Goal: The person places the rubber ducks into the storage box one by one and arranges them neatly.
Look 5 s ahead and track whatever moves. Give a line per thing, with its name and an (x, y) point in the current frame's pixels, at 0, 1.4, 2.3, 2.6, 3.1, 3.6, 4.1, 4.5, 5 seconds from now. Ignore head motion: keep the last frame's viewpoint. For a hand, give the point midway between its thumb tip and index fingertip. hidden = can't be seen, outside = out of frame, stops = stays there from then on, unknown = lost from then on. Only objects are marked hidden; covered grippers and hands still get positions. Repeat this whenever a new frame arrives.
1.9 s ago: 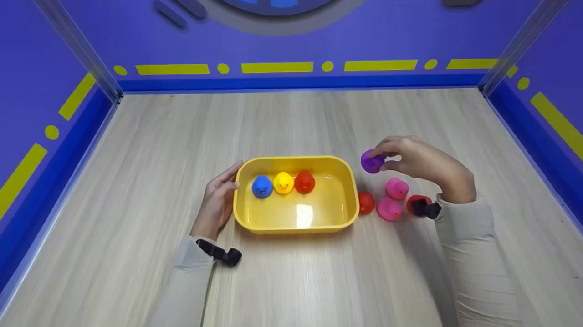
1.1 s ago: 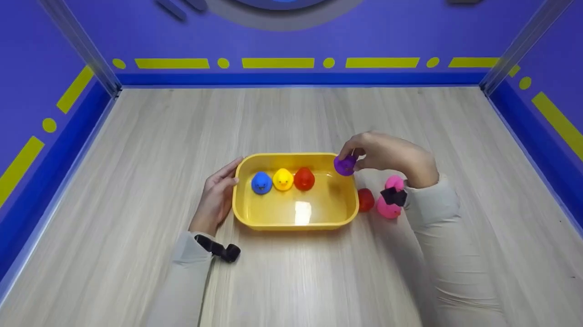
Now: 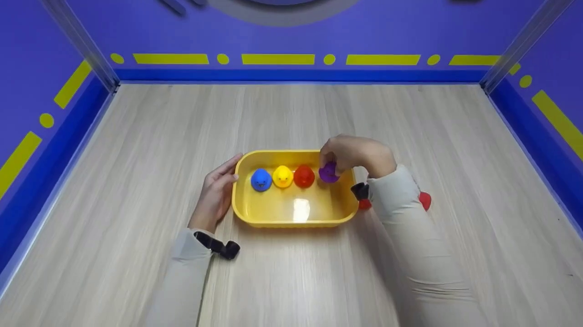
right hand: (332, 177) (329, 180) (329, 171) (342, 171) (361, 181) (370, 190) (368, 203) (370, 203) (372, 199)

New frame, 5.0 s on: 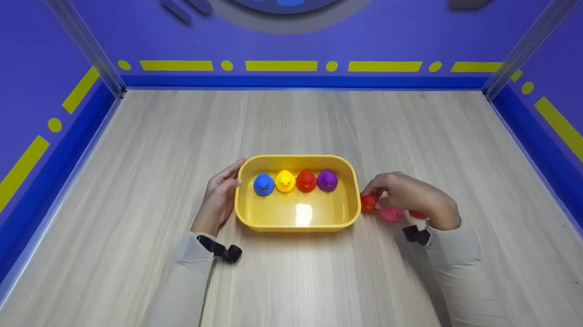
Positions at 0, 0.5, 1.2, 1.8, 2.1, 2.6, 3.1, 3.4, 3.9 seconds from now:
red rubber duck: (368, 203) (370, 197) (372, 193) (372, 186) (369, 182) (356, 178) (332, 183) (317, 187) (294, 193)
right hand: (373, 204) (379, 199) (381, 197) (378, 190) (373, 187) (361, 183) (335, 186) (320, 191) (298, 198)

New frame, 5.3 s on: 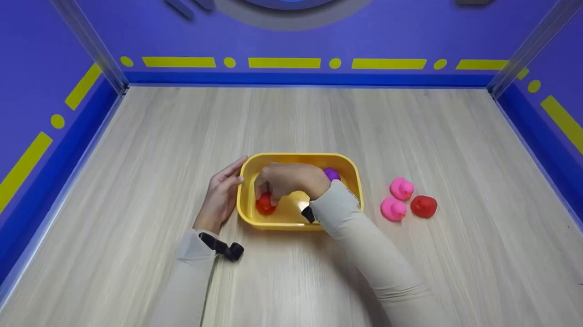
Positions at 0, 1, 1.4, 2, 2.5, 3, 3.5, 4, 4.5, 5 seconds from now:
pink rubber duck: (402, 189) (402, 189) (402, 189) (402, 189) (402, 189) (402, 189) (402, 190) (400, 188) (395, 182) (392, 179)
right hand: (270, 206) (273, 202) (293, 188) (356, 179) (387, 183) (402, 191) (406, 194) (406, 191) (402, 186) (397, 182)

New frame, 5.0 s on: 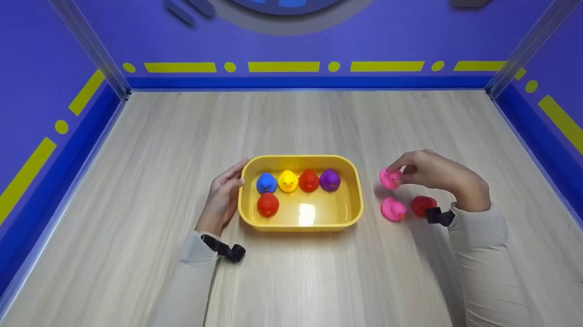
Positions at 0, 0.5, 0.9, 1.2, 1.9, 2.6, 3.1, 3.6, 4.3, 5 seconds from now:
pink rubber duck: (390, 179) (385, 176) (378, 175) (373, 172) (355, 171) (332, 181) (316, 189) (304, 195) (295, 202) (290, 204)
right hand: (397, 182) (390, 179) (382, 179) (377, 177) (357, 176) (335, 185) (320, 193) (309, 200) (300, 204) (294, 208)

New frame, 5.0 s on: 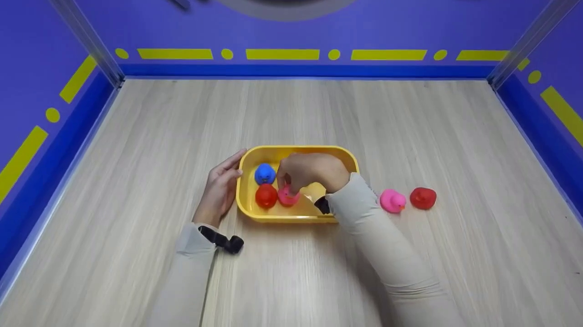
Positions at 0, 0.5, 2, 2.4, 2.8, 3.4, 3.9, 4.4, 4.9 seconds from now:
right hand: (293, 199) (291, 200) (297, 190) (310, 186) (325, 185) (352, 183) (369, 188) (383, 196) (397, 202)

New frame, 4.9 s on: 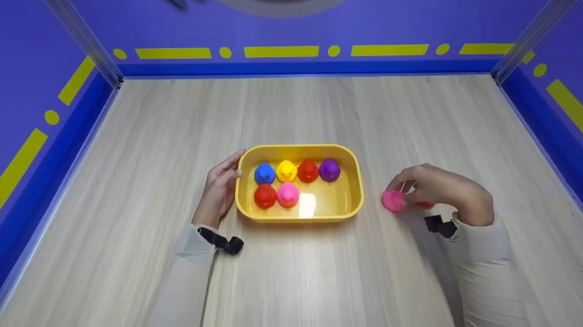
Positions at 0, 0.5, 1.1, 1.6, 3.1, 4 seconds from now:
pink rubber duck: (394, 201) (394, 202) (389, 198) (380, 193) (362, 170) (336, 179)
right hand: (399, 200) (400, 204) (396, 201) (388, 196) (369, 181) (344, 185)

